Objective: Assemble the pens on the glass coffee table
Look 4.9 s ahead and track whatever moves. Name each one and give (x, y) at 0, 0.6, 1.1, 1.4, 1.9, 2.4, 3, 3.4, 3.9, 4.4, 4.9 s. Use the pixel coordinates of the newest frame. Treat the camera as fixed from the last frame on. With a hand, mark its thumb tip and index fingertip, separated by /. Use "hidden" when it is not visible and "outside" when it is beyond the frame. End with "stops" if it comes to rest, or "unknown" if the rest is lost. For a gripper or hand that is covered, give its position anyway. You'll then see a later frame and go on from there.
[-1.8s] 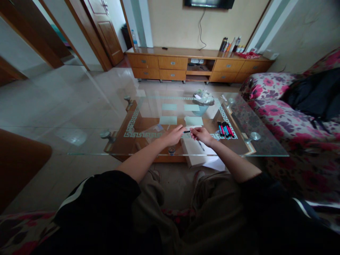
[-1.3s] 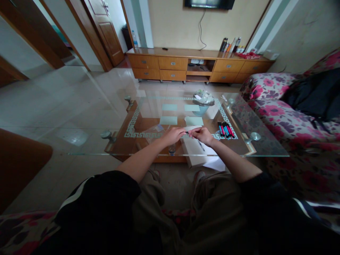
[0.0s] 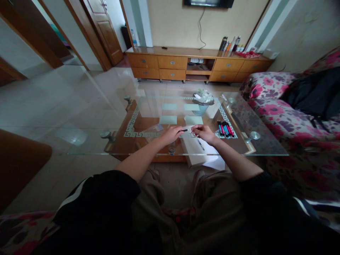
black pen cap: (185, 130) (184, 129) (185, 129) (188, 131) (189, 128) (201, 120) (208, 126) stops
right hand: (190, 129)/(191, 131) (203, 130)/(202, 131) (200, 126)/(201, 124) (188, 128)/(191, 135) (188, 131)/(191, 130) (203, 121)/(202, 119) (208, 130)/(206, 126) (207, 129)/(209, 120) (189, 131)/(189, 133) (189, 133)/(189, 136) (189, 133)/(190, 137)

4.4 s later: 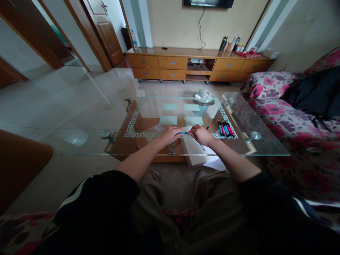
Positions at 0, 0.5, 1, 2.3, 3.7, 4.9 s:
black pen tip section: (188, 133) (187, 133) (188, 133) (187, 129) (191, 125) (203, 122)
right hand: (189, 134)/(189, 136) (189, 134)/(190, 137) (190, 134)/(189, 133) (188, 130)/(190, 127) (193, 125)/(195, 121) (200, 123)/(202, 119)

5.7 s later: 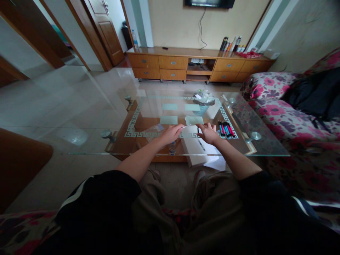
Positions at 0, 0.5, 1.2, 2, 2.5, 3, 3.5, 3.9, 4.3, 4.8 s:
right hand: (198, 134)/(196, 125) (193, 129)/(193, 126) (191, 129)/(192, 129) (195, 123)/(198, 125) (197, 124)/(200, 122) (196, 128)/(198, 124) (197, 133)/(196, 130) (197, 133)/(197, 129) (193, 129)/(193, 127) (198, 121)/(200, 123)

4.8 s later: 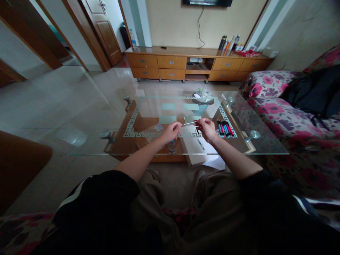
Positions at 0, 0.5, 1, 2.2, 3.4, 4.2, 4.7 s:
teal pen barrel: (177, 132) (177, 136) (177, 136) (180, 130) (185, 125) (176, 122) (175, 130)
left hand: (181, 126)/(183, 126) (181, 126)/(180, 128) (182, 126)/(181, 128) (178, 125)/(182, 129) (179, 131)/(178, 135) (177, 122)/(175, 116) (176, 131)/(176, 127)
right hand: (197, 120)/(199, 122) (194, 128)/(194, 126) (195, 130)/(192, 129) (185, 132)/(181, 129) (188, 130)/(185, 126) (187, 134)/(182, 130) (189, 131)/(185, 128)

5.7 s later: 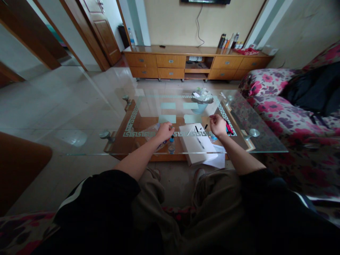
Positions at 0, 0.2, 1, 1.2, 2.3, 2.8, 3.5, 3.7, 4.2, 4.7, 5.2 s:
teal pen barrel: (172, 132) (173, 132) (171, 126) (172, 128) (182, 129) (183, 130) (180, 126) stops
thin white pen refill: (212, 116) (211, 116) hidden hidden hidden hidden hidden hidden hidden hidden (190, 123)
left hand: (174, 129)/(174, 127) (175, 130)/(174, 127) (173, 120)/(173, 122) (175, 120)/(174, 123) (185, 127)/(186, 125) (186, 128)/(186, 128) (184, 125)/(181, 125) stops
right hand: (212, 119)/(210, 117) (210, 119)/(208, 118) (185, 135)/(181, 134) (183, 135)/(179, 133) (188, 121)/(189, 121) (186, 122)/(186, 122) (196, 119)/(193, 117) (196, 127)/(192, 125) (189, 133)/(191, 134) (189, 135)/(193, 134) (189, 131)/(191, 132)

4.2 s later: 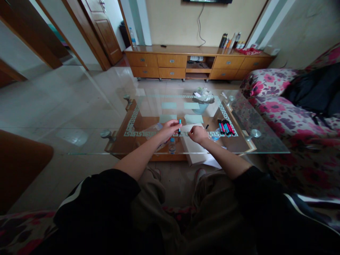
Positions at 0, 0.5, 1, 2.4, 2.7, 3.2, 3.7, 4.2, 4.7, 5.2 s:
teal pen barrel: (180, 127) (180, 127) (179, 127) (183, 132) stops
left hand: (184, 125)/(181, 125) (184, 125)/(181, 125) (184, 124)/(180, 125) (186, 130)/(186, 131) (187, 131)/(186, 132) (187, 131)/(186, 131) (188, 131)/(188, 134) (188, 130)/(187, 132) stops
right hand: (189, 134)/(191, 134) (189, 135)/(193, 134) (189, 131)/(191, 132) (193, 117)/(197, 116) (193, 116)/(194, 118) (191, 117)/(190, 121) (188, 120)/(189, 121) (187, 120)/(189, 123) (187, 121)/(188, 123) (186, 122)/(186, 125)

